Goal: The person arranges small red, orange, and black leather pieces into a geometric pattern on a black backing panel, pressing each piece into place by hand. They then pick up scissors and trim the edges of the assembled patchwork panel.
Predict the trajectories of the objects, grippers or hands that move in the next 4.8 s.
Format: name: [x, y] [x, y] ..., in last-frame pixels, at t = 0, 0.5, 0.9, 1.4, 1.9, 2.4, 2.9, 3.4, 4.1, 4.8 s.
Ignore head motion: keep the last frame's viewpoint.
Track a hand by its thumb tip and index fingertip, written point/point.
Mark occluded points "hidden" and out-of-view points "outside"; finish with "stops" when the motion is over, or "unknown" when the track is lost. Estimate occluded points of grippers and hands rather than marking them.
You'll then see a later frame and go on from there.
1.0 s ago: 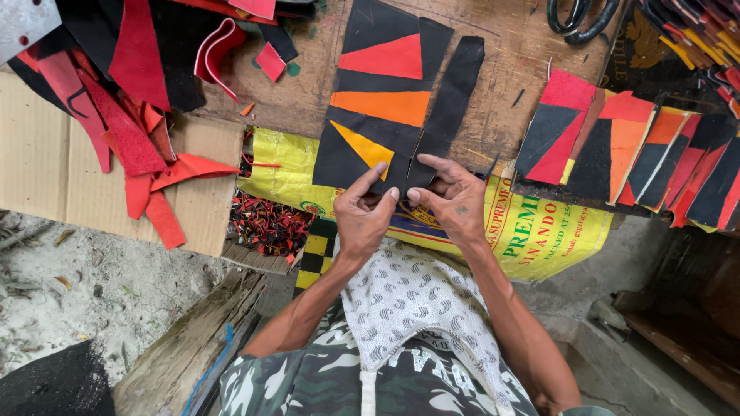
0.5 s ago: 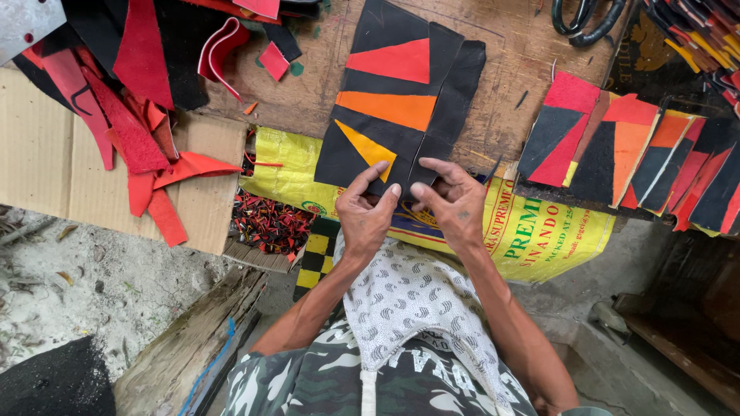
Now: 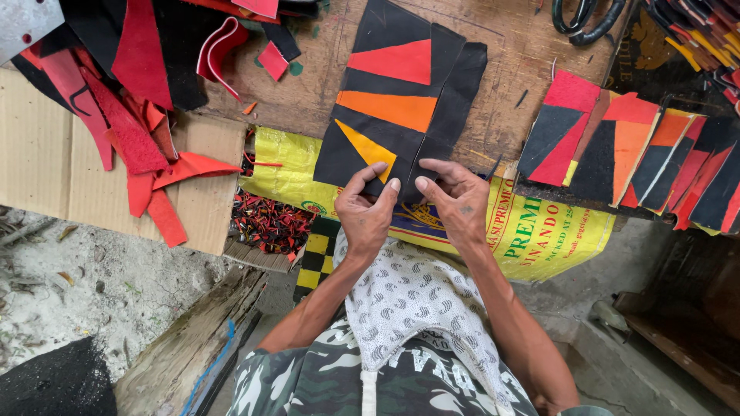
black leather panel with red, orange and yellow triangles: [387, 102] [387, 104] [388, 105] [389, 105] [392, 60] stops
long black leather strip: [452, 111] [452, 114] [454, 114] [454, 117] [457, 62] [456, 83] [466, 68] [469, 67] [471, 70] [473, 72]
left hand: [395, 181]/[385, 164] [395, 182]/[385, 164] [396, 182]/[388, 165] [399, 178]/[390, 170] [428, 171]/[425, 130] [426, 92]/[435, 49] [416, 121]/[433, 53] [417, 118]/[434, 53] [422, 117]/[433, 50] [424, 118]/[435, 52]
right hand: [419, 182]/[423, 162] [415, 183]/[424, 163] [414, 183]/[424, 165] [413, 184]/[422, 168] [440, 135]/[449, 99] [468, 51]/[471, 50] [454, 109]/[462, 73] [447, 107]/[463, 71] [449, 108]/[467, 74] [450, 107]/[467, 76]

